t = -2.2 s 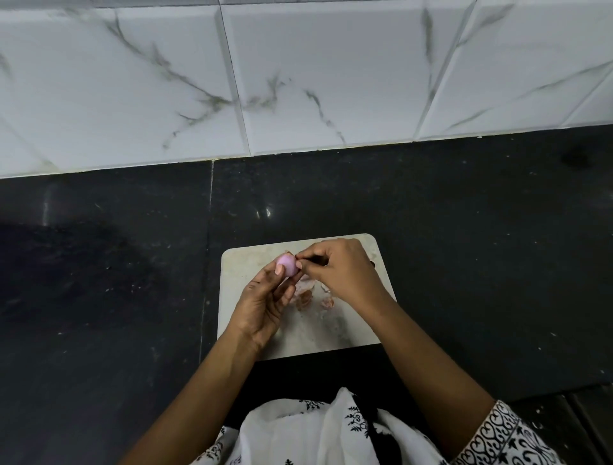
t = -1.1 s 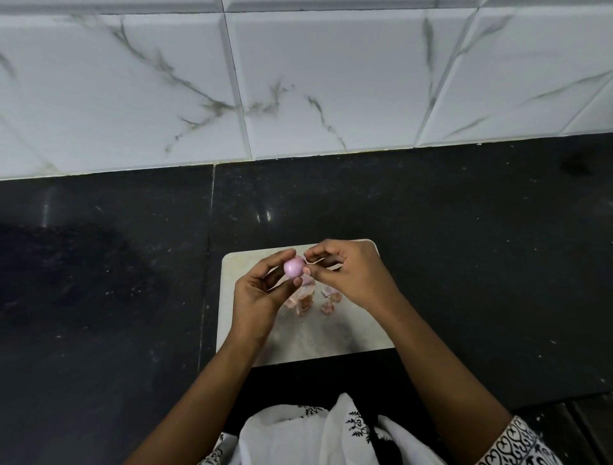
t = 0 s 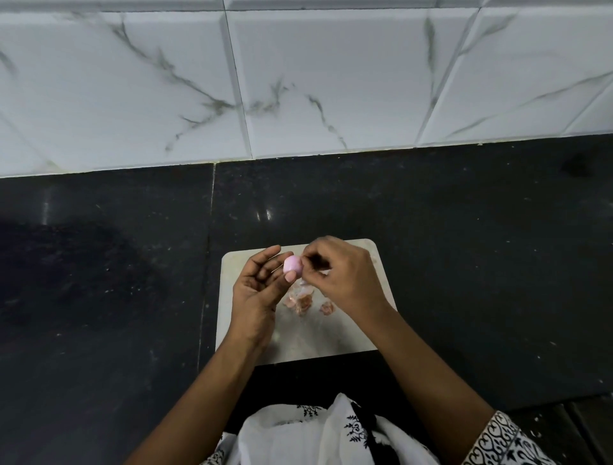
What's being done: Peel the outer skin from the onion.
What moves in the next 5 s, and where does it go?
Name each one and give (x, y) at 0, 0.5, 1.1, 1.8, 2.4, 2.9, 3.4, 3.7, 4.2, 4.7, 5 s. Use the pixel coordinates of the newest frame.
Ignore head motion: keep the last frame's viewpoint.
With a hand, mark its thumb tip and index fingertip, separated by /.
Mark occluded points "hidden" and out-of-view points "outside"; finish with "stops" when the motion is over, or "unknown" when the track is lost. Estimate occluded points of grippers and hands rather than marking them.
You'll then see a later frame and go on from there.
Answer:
left hand: (299, 272)/(284, 249) (295, 277)/(285, 252) (293, 266)/(282, 244) (288, 275)/(292, 256) (288, 289)/(286, 261) (291, 278)/(291, 260) (288, 276)/(292, 257) (285, 274)/(293, 257) (279, 266)/(301, 256) (282, 256)/(299, 251) (285, 258)/(300, 253)
right hand: (299, 258)/(305, 257) (301, 266)/(307, 262) (296, 266)/(298, 251) (310, 250)/(312, 248) (321, 280)/(308, 270) (291, 281)/(285, 259) (288, 279)/(289, 261) (287, 275)/(290, 262) (288, 278)/(291, 257) (294, 273)/(297, 263) (297, 266)/(294, 257)

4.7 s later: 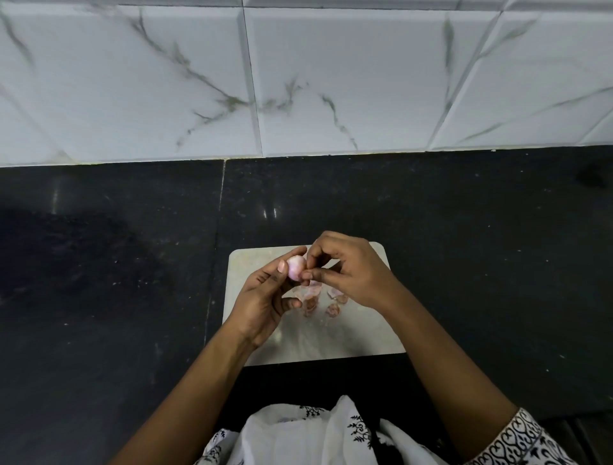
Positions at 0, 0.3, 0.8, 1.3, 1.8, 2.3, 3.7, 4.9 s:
small pink onion: (297, 268) (297, 270) (295, 263) (289, 260) (294, 266) (284, 269) (294, 261) (294, 263)
left hand: (292, 256)/(309, 252) (295, 259)/(309, 254) (284, 258)/(306, 252) (291, 261)/(292, 251) (295, 274)/(293, 257) (280, 273)/(289, 257) (291, 271)/(293, 247) (289, 265)/(297, 250)
right hand: (303, 274)/(306, 264) (307, 268)/(304, 258) (314, 274)/(316, 272) (298, 263)/(300, 249) (300, 256)/(306, 253) (321, 276)/(319, 276) (293, 270)/(301, 255) (304, 264)/(306, 256)

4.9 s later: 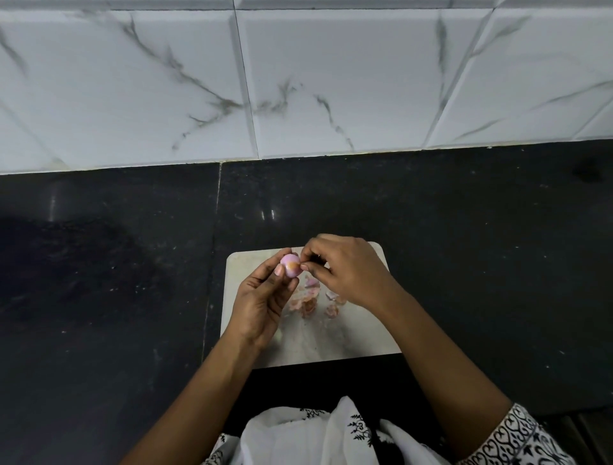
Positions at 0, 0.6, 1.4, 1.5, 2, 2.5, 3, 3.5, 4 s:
left hand: (286, 268)/(293, 252) (275, 264)/(291, 260) (285, 268)/(298, 256) (288, 266)/(298, 256) (289, 277)/(299, 256) (285, 272)/(294, 251) (284, 272)/(294, 257) (281, 272)/(299, 267) (281, 269)/(296, 269)
right hand: (300, 266)/(302, 258) (319, 283)/(322, 278) (304, 264)/(301, 259) (303, 261)/(304, 260) (326, 266)/(320, 258) (302, 263)/(305, 265) (290, 273)/(288, 254) (295, 269)/(300, 268) (294, 277)/(293, 265)

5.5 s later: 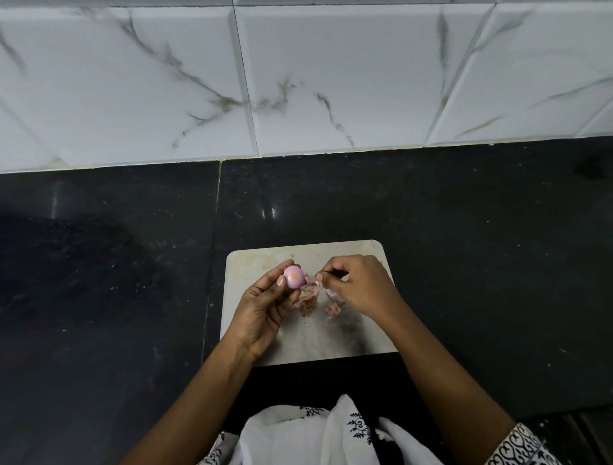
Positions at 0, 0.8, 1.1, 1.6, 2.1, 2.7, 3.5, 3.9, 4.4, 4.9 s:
right hand: (317, 274)/(317, 276) (330, 286)/(313, 279) (326, 297)/(316, 285) (333, 261)/(320, 255) (309, 280)/(308, 266) (298, 281)/(304, 272) (307, 275)/(306, 269) (307, 283)/(310, 281) (302, 276)/(301, 264) (303, 273)/(302, 263)

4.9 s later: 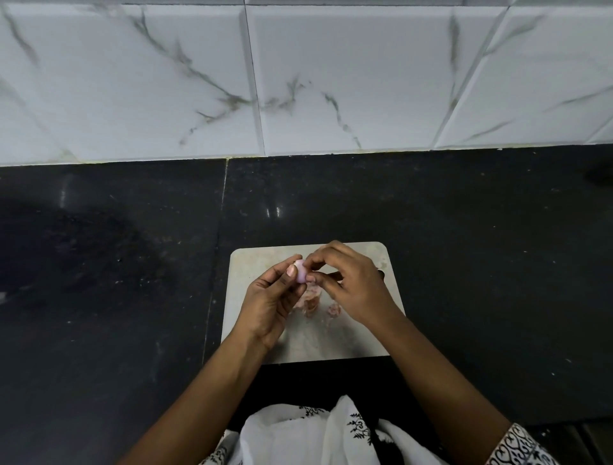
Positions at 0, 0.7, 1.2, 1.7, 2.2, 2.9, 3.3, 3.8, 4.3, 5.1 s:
left hand: (295, 270)/(303, 258) (296, 274)/(305, 263) (301, 276)/(312, 268) (286, 272)/(297, 262) (287, 270)/(298, 264) (289, 265)/(304, 264) (291, 265)/(306, 263) (289, 269)/(311, 271) (299, 282)/(309, 261) (298, 285)/(306, 261)
right hand: (307, 273)/(305, 263) (305, 276)/(305, 268) (317, 281)/(319, 281) (336, 278)/(319, 275) (332, 285)/(319, 276) (302, 279)/(303, 271) (314, 267)/(317, 263) (338, 280)/(325, 270) (303, 282)/(305, 257) (302, 280)/(307, 265)

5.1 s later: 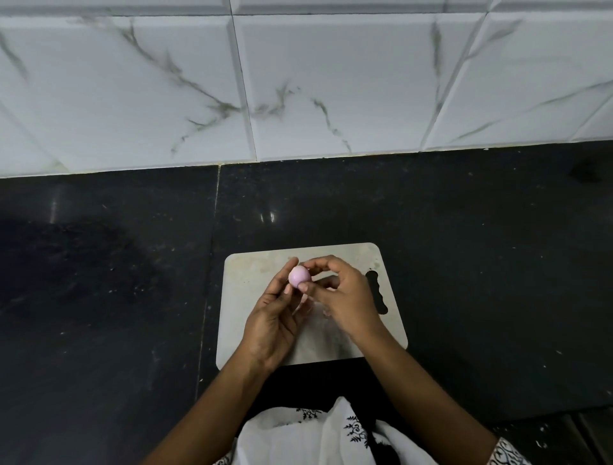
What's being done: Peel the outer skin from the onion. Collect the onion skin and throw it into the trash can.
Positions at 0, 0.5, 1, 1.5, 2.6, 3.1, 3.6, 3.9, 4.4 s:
small pink onion: (300, 277) (297, 280) (296, 277) (320, 278) (421, 274) stops
pile of onion skins: (309, 309) (309, 309) (309, 309) (309, 309) (309, 309) (318, 290) (284, 271) (259, 273) (244, 274)
left hand: (292, 287)/(300, 264) (292, 288)/(295, 269) (288, 285)/(296, 265) (291, 280)/(300, 281) (274, 306)/(276, 290) (272, 286)/(276, 271) (268, 243)/(303, 238) (251, 247)/(260, 259) (236, 256)/(250, 260)
right hand: (296, 282)/(301, 267) (298, 292)/(301, 268) (324, 271)/(312, 254) (314, 284)/(322, 267) (317, 309)/(324, 278) (320, 274)/(314, 269) (275, 264)/(269, 259) (326, 253)/(309, 242) (290, 315)/(282, 310)

